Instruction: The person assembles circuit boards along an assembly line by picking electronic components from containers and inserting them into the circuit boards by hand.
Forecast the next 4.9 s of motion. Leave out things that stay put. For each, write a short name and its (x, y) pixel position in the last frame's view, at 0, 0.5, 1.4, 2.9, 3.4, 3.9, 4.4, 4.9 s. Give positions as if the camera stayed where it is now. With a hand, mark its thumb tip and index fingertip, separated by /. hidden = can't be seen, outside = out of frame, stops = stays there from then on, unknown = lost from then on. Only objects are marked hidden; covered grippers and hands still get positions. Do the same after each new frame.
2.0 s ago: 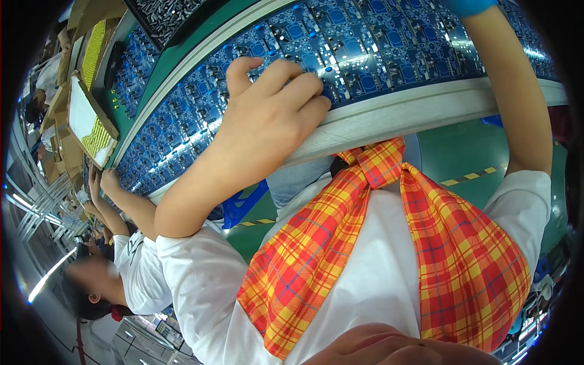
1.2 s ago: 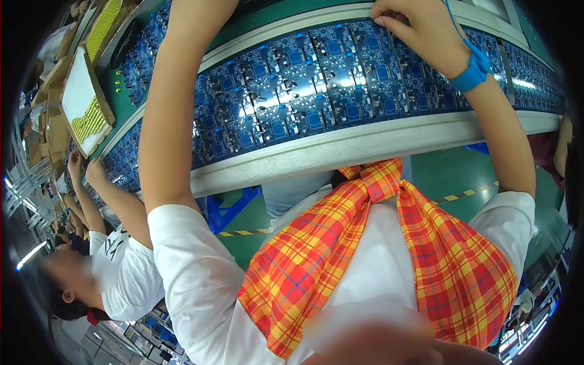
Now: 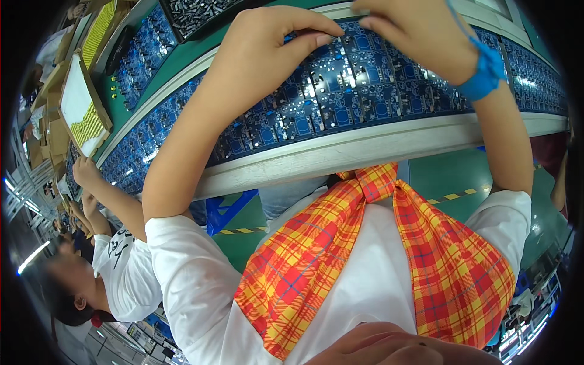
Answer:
small black cylindrical capacitor: (338, 37) (350, 47) hidden hidden hidden hidden hidden hidden
small black cylindrical capacitor: hidden hidden hidden (361, 70) (358, 81) (359, 81) hidden hidden
left hand: (321, 39)/(329, 30) (345, 45)/(348, 40) (342, 16)/(342, 3) (345, 67)/(352, 58) (349, 77)/(358, 77) (350, 77)/(359, 78) (353, 76)/(361, 76) outside
right hand: (378, 13)/(376, 9) outside outside outside outside outside outside (409, 86)/(395, 75)

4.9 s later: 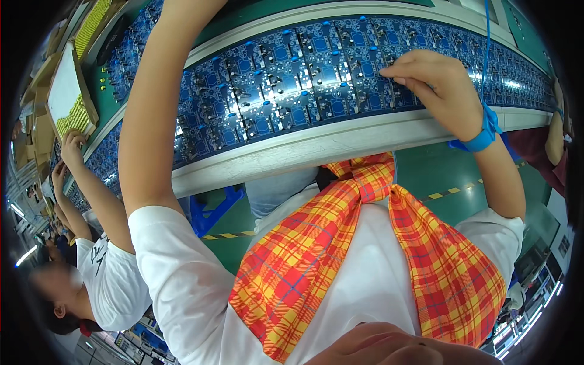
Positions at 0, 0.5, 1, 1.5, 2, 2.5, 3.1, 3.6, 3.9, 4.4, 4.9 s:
small black cylindrical capacitor: hidden hidden (338, 64) (343, 70) (358, 109) hidden hidden hidden hidden hidden hidden
left hand: outside outside (329, 64)/(337, 56) (333, 66)/(341, 61) (346, 104)/(356, 103) (342, 105)/(354, 105) (339, 111)/(355, 106) outside outside (357, 33)/(368, 31) (365, 36)/(372, 29)
right hand: (400, 81)/(387, 70) (390, 78)/(384, 72) (387, 84)/(377, 75) outside outside outside outside (408, 19)/(402, 15) (400, 22)/(395, 14) (396, 17)/(392, 16) (400, 26)/(396, 23)

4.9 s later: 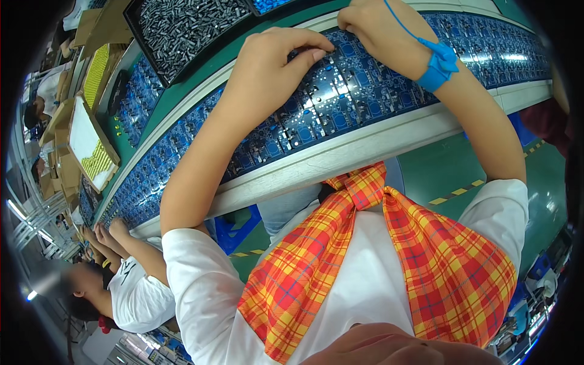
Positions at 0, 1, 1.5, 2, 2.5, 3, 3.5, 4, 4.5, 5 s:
small black cylindrical capacitor: hidden hidden hidden hidden hidden hidden (278, 110) (289, 115) hidden hidden
left hand: (319, 55)/(325, 46) (321, 56)/(337, 56) (303, 70)/(324, 66) (284, 79)/(302, 69) (239, 47)/(241, 38) (212, 12)/(209, 14) (268, 113)/(274, 106) (276, 116)/(284, 110) (281, 117)/(284, 111) (215, 12)/(212, 14)
right hand: (356, 31)/(353, 29) outside (341, 2)/outside (320, 69)/(313, 62) (305, 76)/(297, 70) (325, 16)/(310, 6) outside outside outside (322, 105)/(314, 102)

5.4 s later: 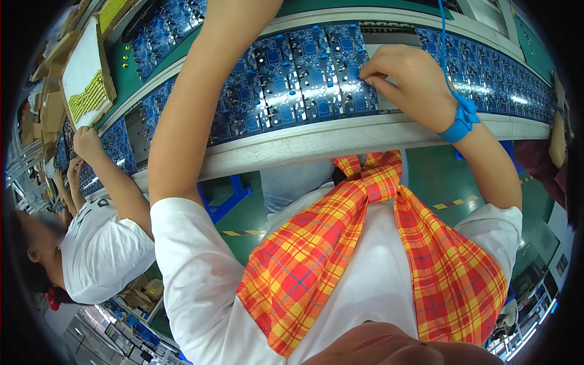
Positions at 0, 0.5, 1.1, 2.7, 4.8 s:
small blue disc capacitor: (362, 78) (345, 74) hidden hidden hidden
blue circuit board panel: (333, 73) (333, 73) (333, 73) (264, 76) hidden
left hand: outside (302, 70)/(307, 59) (325, 101)/(334, 100) (272, 123)/(280, 114) unknown
right hand: (372, 78)/(367, 74) (356, 74)/(350, 64) outside (515, 91)/(518, 85) (486, 104)/(488, 105)

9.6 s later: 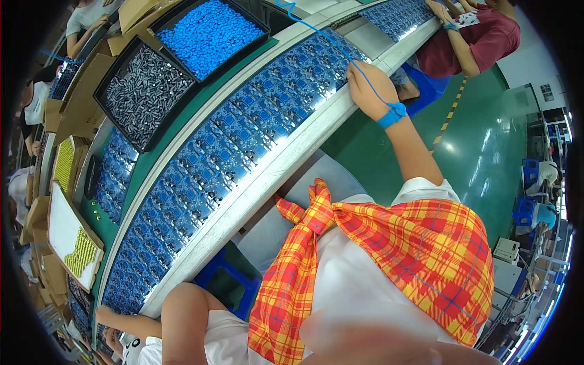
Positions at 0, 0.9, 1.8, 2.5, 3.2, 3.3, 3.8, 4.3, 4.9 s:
right hand: (349, 72)/(352, 73) (255, 105)/(251, 100) (218, 116)/(215, 114) (213, 48)/(215, 46) (217, 75)/(216, 73) (221, 106)/(218, 106) (226, 133)/(223, 131) (226, 135)/(223, 132) (215, 55)/(216, 48)

